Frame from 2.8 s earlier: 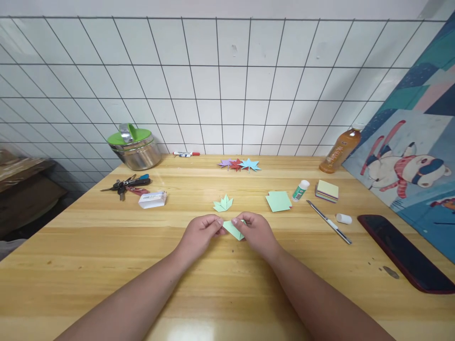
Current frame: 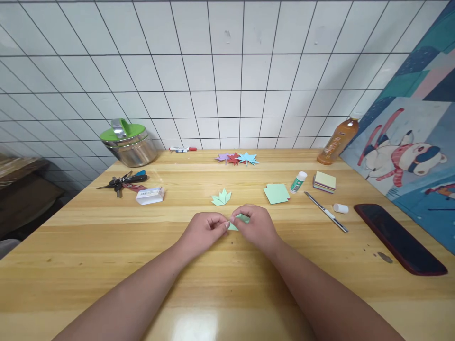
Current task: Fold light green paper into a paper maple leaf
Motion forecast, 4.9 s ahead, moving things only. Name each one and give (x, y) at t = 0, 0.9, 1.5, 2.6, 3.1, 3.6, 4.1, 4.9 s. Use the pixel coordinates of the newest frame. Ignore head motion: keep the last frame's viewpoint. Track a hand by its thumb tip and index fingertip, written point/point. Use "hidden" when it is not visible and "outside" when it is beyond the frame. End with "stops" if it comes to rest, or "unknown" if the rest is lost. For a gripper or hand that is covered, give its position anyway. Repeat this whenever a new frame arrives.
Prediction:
light green folded paper: (237, 223) (227, 214) (229, 231) stops
left hand: (229, 223)/(229, 233) (224, 207)/(227, 210) (233, 223)/(230, 233) (233, 223)/(230, 235) (233, 225)/(228, 238) (232, 223)/(225, 235) (230, 220)/(230, 227) (231, 222)/(230, 230)
right hand: (234, 217)/(231, 219) (230, 209)/(225, 199) (230, 214)/(230, 218) stops

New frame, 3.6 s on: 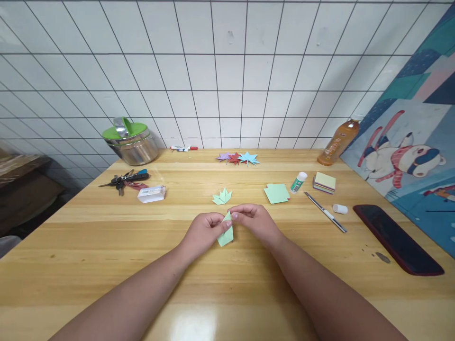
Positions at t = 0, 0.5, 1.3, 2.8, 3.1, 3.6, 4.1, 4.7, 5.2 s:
light green folded paper: (226, 232) (227, 230) (226, 231) (223, 229) (221, 224) (222, 226) (230, 223) (236, 231) (232, 220)
left hand: (232, 222)/(225, 234) (230, 219)/(231, 226) (231, 221)/(230, 229) (228, 215)/(229, 216) (222, 209)/(223, 213) (220, 210)/(225, 210) (233, 224)/(233, 233) (238, 233)/(239, 228) (231, 219)/(231, 226)
right hand: (232, 215)/(229, 212) (232, 213)/(231, 215) (232, 212)/(231, 215) (229, 221)/(230, 228) (228, 221)/(227, 227) (229, 217)/(229, 223) (232, 213)/(232, 211) (233, 214)/(235, 218) (237, 209)/(236, 201)

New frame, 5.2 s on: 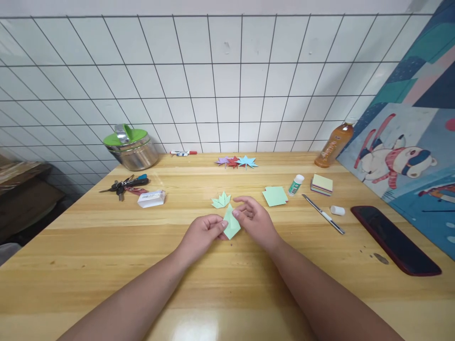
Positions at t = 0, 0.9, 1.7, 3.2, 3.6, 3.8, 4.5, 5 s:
light green folded paper: (231, 224) (225, 213) (226, 210) (225, 214) (226, 218) (226, 219) (228, 224) (222, 219)
right hand: (235, 213)/(235, 205) (232, 220)/(231, 219) (231, 219)/(233, 201) (228, 219)/(229, 218) (228, 220)/(232, 224) (227, 224)/(229, 221) (228, 221)/(233, 225) (228, 222)/(231, 226)

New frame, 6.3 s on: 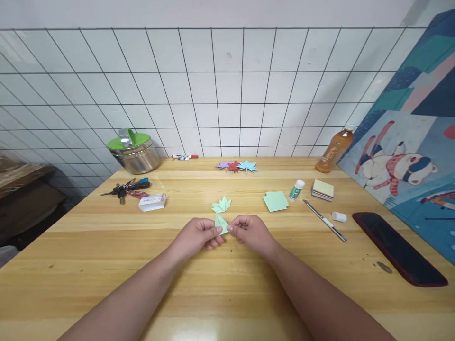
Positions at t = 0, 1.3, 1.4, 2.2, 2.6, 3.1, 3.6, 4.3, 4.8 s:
light green folded paper: (221, 224) (227, 218) (227, 218) (227, 227) (227, 235) (228, 241) (223, 224) (220, 227) (227, 216)

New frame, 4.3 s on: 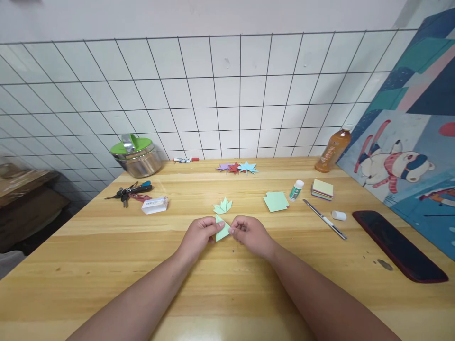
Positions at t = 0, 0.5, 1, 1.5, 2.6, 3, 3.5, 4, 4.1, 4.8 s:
light green folded paper: (222, 228) (229, 218) (233, 220) (235, 222) (231, 217) (230, 219) (227, 218) (225, 224) (224, 224) (224, 227)
right hand: (230, 230)/(233, 235) (235, 222)/(238, 227) (232, 226)/(233, 228) (230, 228)/(231, 229) (230, 226)/(234, 228) (230, 228)/(235, 232) (232, 225)/(232, 229) (233, 227)/(232, 229) (234, 227)/(230, 217) (232, 229)/(224, 218)

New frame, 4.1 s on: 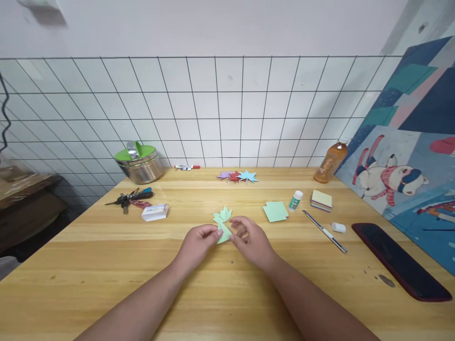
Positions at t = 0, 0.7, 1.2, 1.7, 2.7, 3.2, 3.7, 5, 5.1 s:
left hand: (224, 231)/(225, 237) (224, 234)/(228, 237) (222, 230)/(227, 234) (224, 233)/(229, 237) (226, 241)/(231, 228) (224, 235)/(228, 233) (227, 232)/(229, 231) (229, 236)/(230, 241) (229, 235)/(229, 241)
right hand: (233, 237)/(230, 226) (232, 239)/(224, 227) (231, 240)/(225, 244) (232, 242)/(224, 229) (234, 238)/(224, 224) (236, 235)/(228, 219) (236, 245)/(222, 235) (236, 228)/(230, 223) (238, 223)/(231, 225)

